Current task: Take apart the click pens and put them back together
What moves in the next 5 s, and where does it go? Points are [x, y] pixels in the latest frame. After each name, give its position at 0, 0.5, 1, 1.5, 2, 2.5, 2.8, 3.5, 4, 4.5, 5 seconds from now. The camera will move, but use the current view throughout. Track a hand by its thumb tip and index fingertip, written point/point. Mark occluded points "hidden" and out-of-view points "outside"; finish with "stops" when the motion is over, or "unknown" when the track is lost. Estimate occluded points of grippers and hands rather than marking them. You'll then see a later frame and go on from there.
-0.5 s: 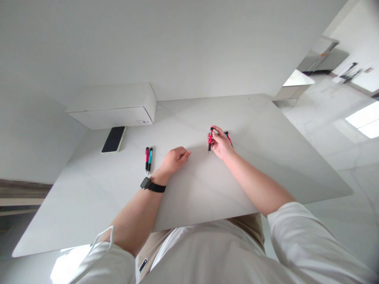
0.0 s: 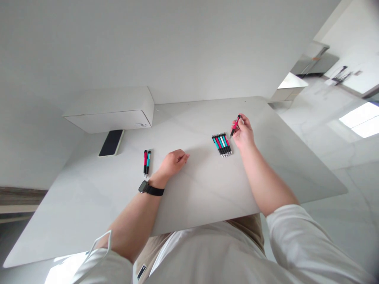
pink click pen: [224, 138] [236, 136] [230, 143] stops
teal click pen barrel: [149, 159] [149, 159] [149, 159] [149, 159] [149, 159] [151, 165] [154, 166] [186, 159] [190, 147] stops
left hand: [188, 155]/[185, 164] [188, 156]/[185, 163] [188, 158]/[187, 163] [179, 150]/[182, 150] [177, 152]/[170, 139] [172, 152]/[170, 141] [169, 156]/[173, 144] [188, 161]/[195, 155] [184, 154]/[185, 149] [182, 152]/[183, 150] [183, 152]/[184, 153]

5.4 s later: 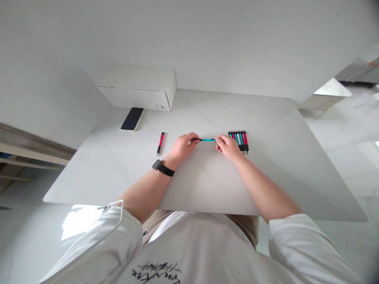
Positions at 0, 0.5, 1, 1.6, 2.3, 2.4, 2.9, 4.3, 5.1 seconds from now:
teal click pen barrel: [208, 140] [208, 140] [209, 139] [210, 141] [209, 140] [209, 140] [216, 138] [221, 148] [218, 151]
right hand: [216, 138]/[216, 144] [215, 140]/[216, 141] [215, 141]/[216, 139] [215, 142]/[214, 140] [214, 142]/[213, 140] [214, 142]/[213, 139] [219, 136]/[220, 132] [216, 143]/[215, 140] [218, 137]/[217, 138]

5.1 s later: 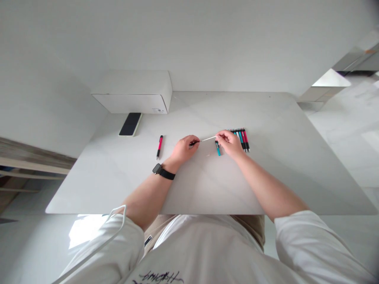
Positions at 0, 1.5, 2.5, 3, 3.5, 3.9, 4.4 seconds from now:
thin white ink refill: [208, 139] [201, 149] stops
black pen grip section: [194, 144] [185, 137] [188, 139] [194, 145] [184, 137] [185, 137] [197, 148]
small pen spring: hidden [191, 132] [195, 135] [203, 142] [205, 143] [197, 149] [197, 149]
left hand: [197, 144]/[200, 143] [190, 135]/[190, 137] [194, 138]/[194, 140] [201, 144]/[202, 145] [191, 135]/[192, 136] [191, 136]/[191, 135] [204, 149]/[202, 140]
right hand: [217, 137]/[216, 138] [198, 142]/[203, 142] [211, 144]/[211, 144] [205, 142]/[206, 142] [205, 143]/[206, 143] [198, 147]/[198, 146] [202, 144]/[205, 150]

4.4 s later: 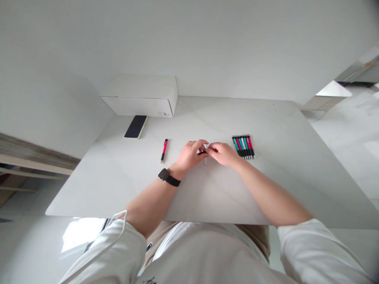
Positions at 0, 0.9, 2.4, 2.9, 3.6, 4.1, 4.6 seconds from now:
black pen grip section: [202, 153] [207, 145] [210, 146] [206, 147] [196, 151] stops
silver pen tip cone: hidden [202, 144] [191, 149] stops
left hand: [209, 154]/[208, 145] [201, 143]/[200, 149] [187, 151]/[191, 151] [190, 146]/[191, 147] [183, 132]/[180, 144] [205, 148]/[205, 153] [211, 184]/[208, 188]
right hand: [207, 149]/[210, 155] [213, 146]/[212, 148] [213, 147]/[212, 145] [210, 147]/[208, 145] [197, 146]/[196, 145] [215, 163]/[226, 171] [215, 170]/[222, 178]

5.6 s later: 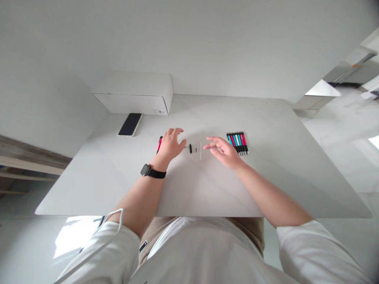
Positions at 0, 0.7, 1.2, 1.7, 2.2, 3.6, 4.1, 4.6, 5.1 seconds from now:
black pen grip section: [191, 148] [188, 148] [207, 140] [204, 142] [204, 143] [204, 143] [203, 144] [188, 134] [189, 135]
silver pen tip cone: [185, 147] [170, 132] [196, 140] [199, 142] [199, 143] [199, 143] [196, 145] [182, 141] [183, 142]
left hand: [184, 140]/[182, 133] [173, 129]/[174, 131] [194, 140]/[194, 138] [198, 143]/[198, 142] [198, 143]/[198, 147] [197, 144]/[198, 145] [198, 148]/[200, 144] [189, 137]/[191, 135] [190, 138]/[191, 136]
right hand: [212, 150]/[207, 140] [191, 145]/[187, 148] [210, 141]/[208, 140] [208, 144]/[208, 142] [209, 145]/[208, 144] [209, 146]/[208, 143] [209, 146]/[207, 145] [201, 147]/[199, 145] [197, 150]/[198, 149]

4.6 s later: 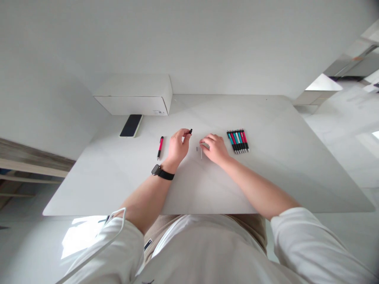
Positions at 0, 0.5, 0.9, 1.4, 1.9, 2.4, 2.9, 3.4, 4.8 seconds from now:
thin white ink refill: [201, 150] [201, 150] [201, 150] [201, 150] [201, 149] [199, 156] [199, 157] [219, 134] [209, 143]
black pen grip section: [189, 133] [190, 134] [199, 140] [200, 140] [194, 136] [193, 135] [192, 135] [197, 138] [199, 145]
small pen spring: [197, 149] [197, 148] [206, 138] [205, 138] hidden hidden hidden hidden hidden
silver pen tip cone: [183, 140] [184, 141] [190, 144] [191, 144] [187, 141] [185, 140] [185, 140] [188, 142] hidden
left hand: [190, 136]/[192, 134] [190, 137]/[192, 135] [198, 143]/[200, 141] [199, 143]/[200, 141] [194, 139]/[195, 137] [191, 137]/[193, 135] [191, 137]/[193, 135] [195, 141]/[197, 140] [197, 148]/[199, 146]
right hand: [202, 146]/[200, 144] [198, 148]/[199, 148] [209, 138]/[209, 137] [208, 139]/[206, 138] [202, 153]/[204, 150] [207, 154]/[206, 155] [207, 154]/[203, 154] [214, 137]/[212, 137] [219, 139]/[217, 130]

